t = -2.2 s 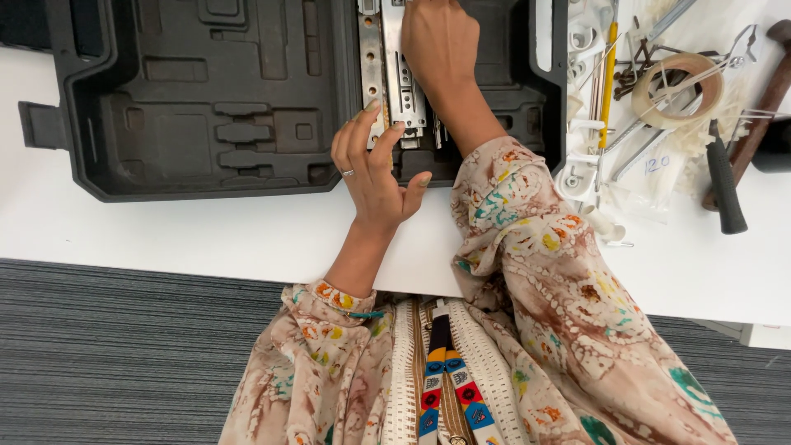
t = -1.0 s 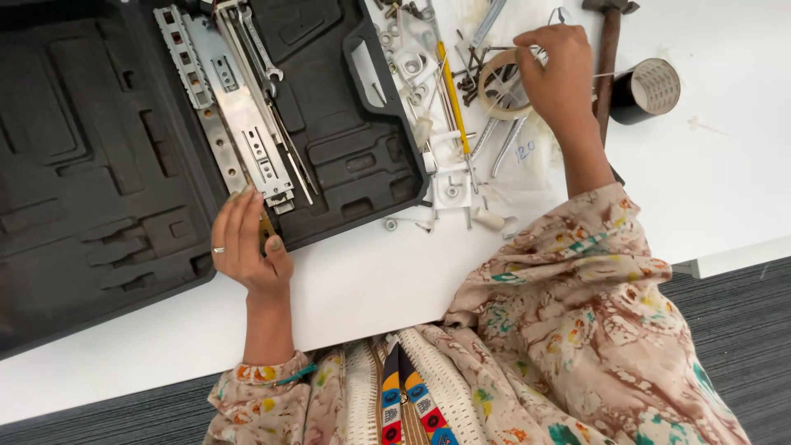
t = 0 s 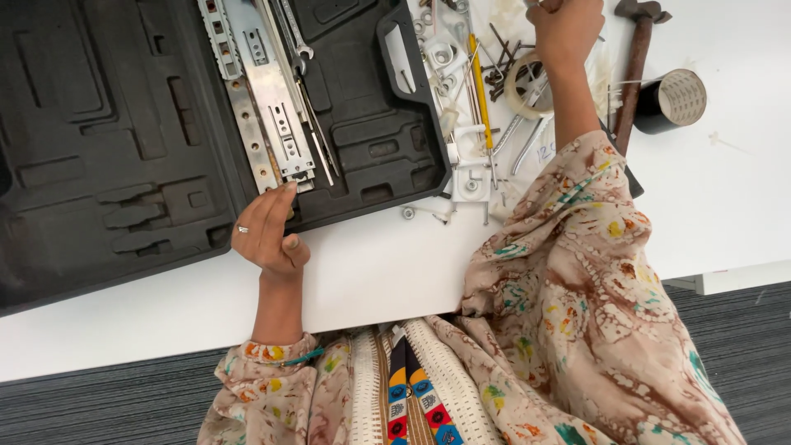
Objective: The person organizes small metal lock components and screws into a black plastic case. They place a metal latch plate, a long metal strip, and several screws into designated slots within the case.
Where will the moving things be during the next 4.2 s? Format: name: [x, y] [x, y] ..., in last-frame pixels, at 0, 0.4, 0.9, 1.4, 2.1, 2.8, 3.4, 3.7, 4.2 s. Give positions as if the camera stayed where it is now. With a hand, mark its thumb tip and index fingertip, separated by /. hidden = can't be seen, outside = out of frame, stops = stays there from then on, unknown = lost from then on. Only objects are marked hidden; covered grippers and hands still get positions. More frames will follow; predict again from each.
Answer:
bunch of thin dark drill bits: hidden [416, 35] [309, 126] [309, 129] [300, 131] [311, 137] stops
left hand: [288, 236]/[293, 184] [275, 255]/[226, 230] [271, 254]/[234, 218] [274, 250]/[245, 214] [273, 240]/[249, 204] [279, 208]/[247, 181] [328, 198]/[288, 135] [333, 183]/[281, 123] [318, 181]/[284, 145]
right hand: [531, 10]/[549, 13] [414, 33]/[417, 23] [321, 131]/[320, 128] [322, 141]/[321, 141] [309, 138]/[311, 133] [333, 129]/[336, 121] [540, 56]/[539, 46] [483, 50]/[483, 36] [442, 28]/[447, 9]

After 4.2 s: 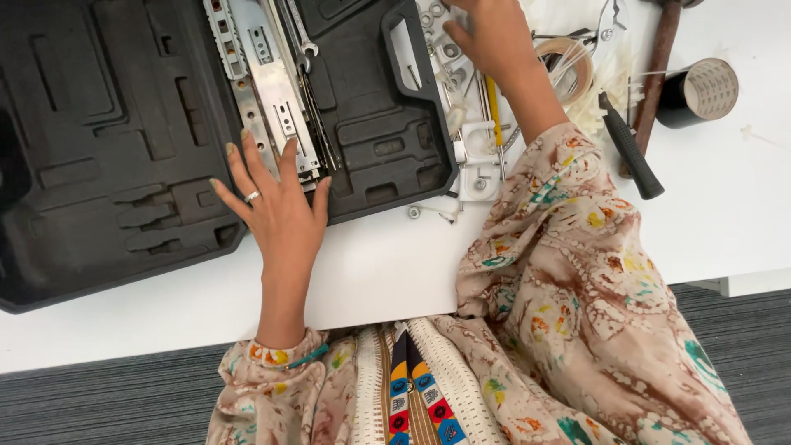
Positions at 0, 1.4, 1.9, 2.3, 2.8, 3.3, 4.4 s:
black plastic tool case: [210, 130] [210, 130] [210, 130] [219, 152] [217, 157] [217, 151] [215, 167]
left hand: [325, 180]/[290, 145] [346, 214]/[285, 157] [351, 217]/[284, 155] [342, 245]/[315, 237] [335, 240]/[308, 242] [332, 238]/[300, 238] [323, 246]/[295, 258]
right hand: [447, 22]/[451, 2] [512, 33]/[517, 17] [531, 35]/[537, 27] [527, 46]/[523, 43] [460, 203]/[455, 201] [430, 240]/[406, 226] [477, 187]/[466, 172]

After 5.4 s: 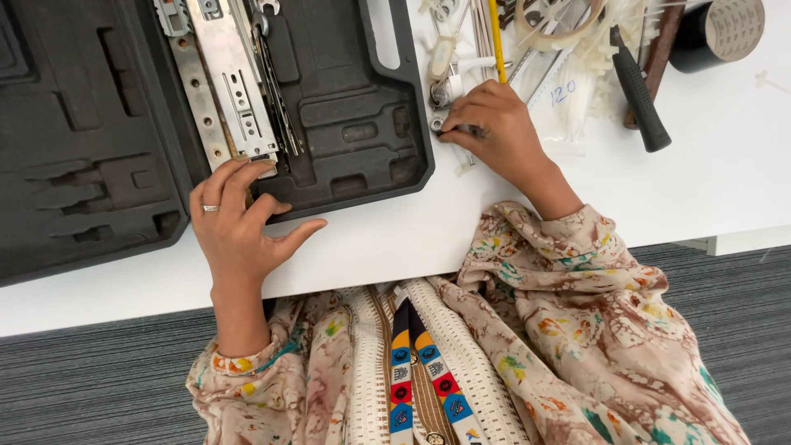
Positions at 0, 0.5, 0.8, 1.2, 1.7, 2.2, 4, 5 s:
thick dark bolt: [473, 130] [473, 132] [473, 134] [474, 135] outside hidden outside [363, 41]
left hand: [324, 218]/[278, 219] [274, 249]/[198, 200] [259, 263]/[190, 214] [261, 264]/[202, 218] [253, 265]/[197, 229] [262, 166]/[198, 134] [277, 15]/outside [349, 48]/[371, 33]
right hand: [446, 137]/[449, 124] [457, 140]/[452, 130] [449, 143]/[448, 138] [452, 139]/[446, 131] outside unknown

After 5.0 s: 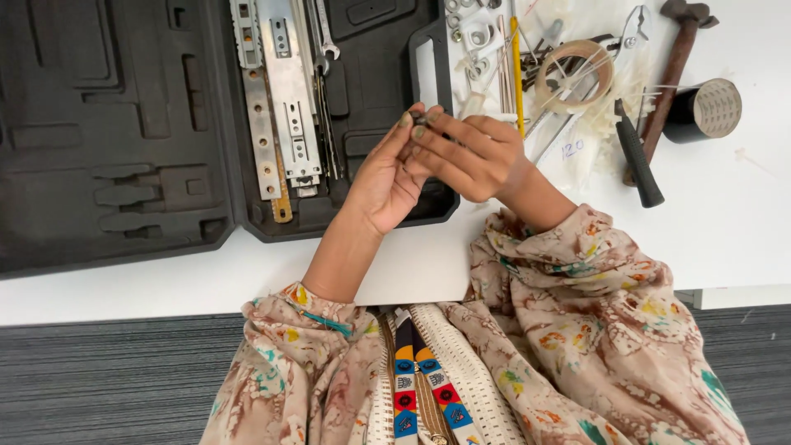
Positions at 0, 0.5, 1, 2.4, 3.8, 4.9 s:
thick dark bolt: [418, 120] [389, 120] [382, 123] [383, 134] [377, 134] [393, 133]
brass bolt: hidden hidden hidden hidden outside [409, 94]
left hand: [401, 122]/[420, 112] [379, 120]/[388, 105] [362, 111]/[384, 107] [366, 132]/[383, 121] [363, 135]/[373, 124] [368, 131]/[391, 117]

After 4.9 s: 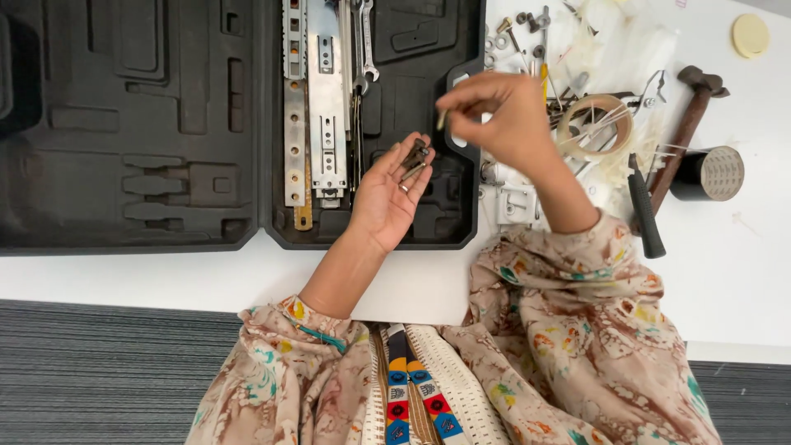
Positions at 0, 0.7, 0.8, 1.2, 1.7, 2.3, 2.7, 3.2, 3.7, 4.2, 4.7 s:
thick dark bolt: [418, 152] [408, 158] [403, 160] [398, 158] [406, 155] [413, 170] [393, 155] [393, 158] [392, 157] [413, 147] [400, 151]
long thin bolt: [412, 172] [404, 177] [400, 178] [397, 176] [404, 172] [398, 170] [394, 168] [392, 170] [390, 172] [408, 162] hidden
brass bolt: [441, 119] [400, 161] [395, 162] [391, 159] [399, 155] [391, 154] [387, 153] [387, 154] [384, 156] [406, 144] hidden
brass bolt: [509, 33] [499, 24] [497, 23] [493, 19] [470, 44] [390, 164] [384, 178] [393, 166] [390, 166] [407, 157] hidden
short dark bolt: hidden hidden hidden hidden hidden hidden [524, 19] [526, 16] [523, 37] [465, 106] hidden
left hand: [395, 147]/[417, 137] [390, 150]/[408, 143] [386, 150]/[404, 143] [380, 148]/[401, 140] [387, 147]/[408, 138] [403, 148]/[418, 136] [380, 147]/[393, 135] [380, 152]/[390, 140] [372, 153]/[388, 140] [386, 138]/[411, 129] [386, 136]/[404, 127]
right hand: [453, 114]/[443, 102] [504, 12]/outside [493, 21]/[496, 5] [500, 8]/[501, 1] [486, 35]/[486, 32] [411, 161]/[409, 149] [535, 50]/[537, 41] [523, 19]/outside [522, 42]/[528, 24] [464, 108]/[458, 97] [398, 166]/[401, 148]

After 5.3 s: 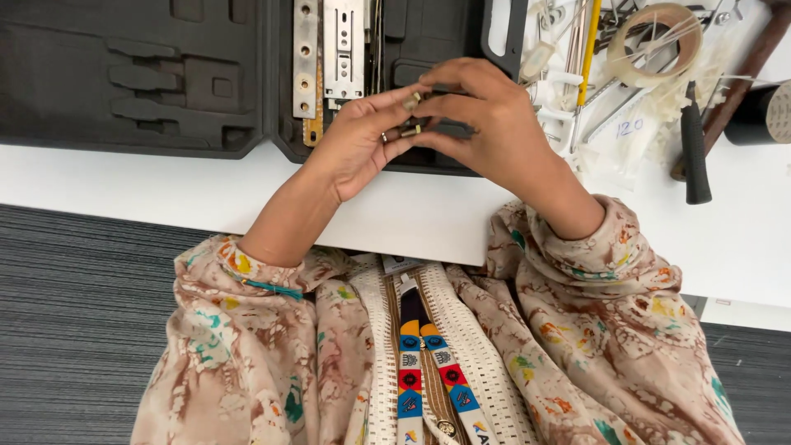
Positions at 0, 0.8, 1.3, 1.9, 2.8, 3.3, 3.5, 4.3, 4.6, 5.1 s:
thick dark bolt: [414, 114] [447, 153] [445, 155] [455, 161] [454, 142] [457, 139] [457, 141] [457, 141] [454, 141] [454, 110]
left hand: [406, 99]/[424, 82] [454, 167]/[478, 143] [453, 176]/[475, 139] [459, 176]/[477, 141] [459, 163]/[479, 136] [460, 158]/[482, 132] [460, 160]/[481, 138] [456, 163]/[478, 145] [455, 163]/[471, 148] [455, 133]/[476, 112]
right hand: [423, 132]/[423, 103] [470, 166]/[471, 147] [469, 167]/[473, 155] [476, 174]/[482, 158] [478, 158]/[480, 139] [477, 155]/[482, 138] [475, 156]/[481, 142] [472, 156]/[469, 125] [474, 158]/[471, 130] [473, 127]/[472, 98]

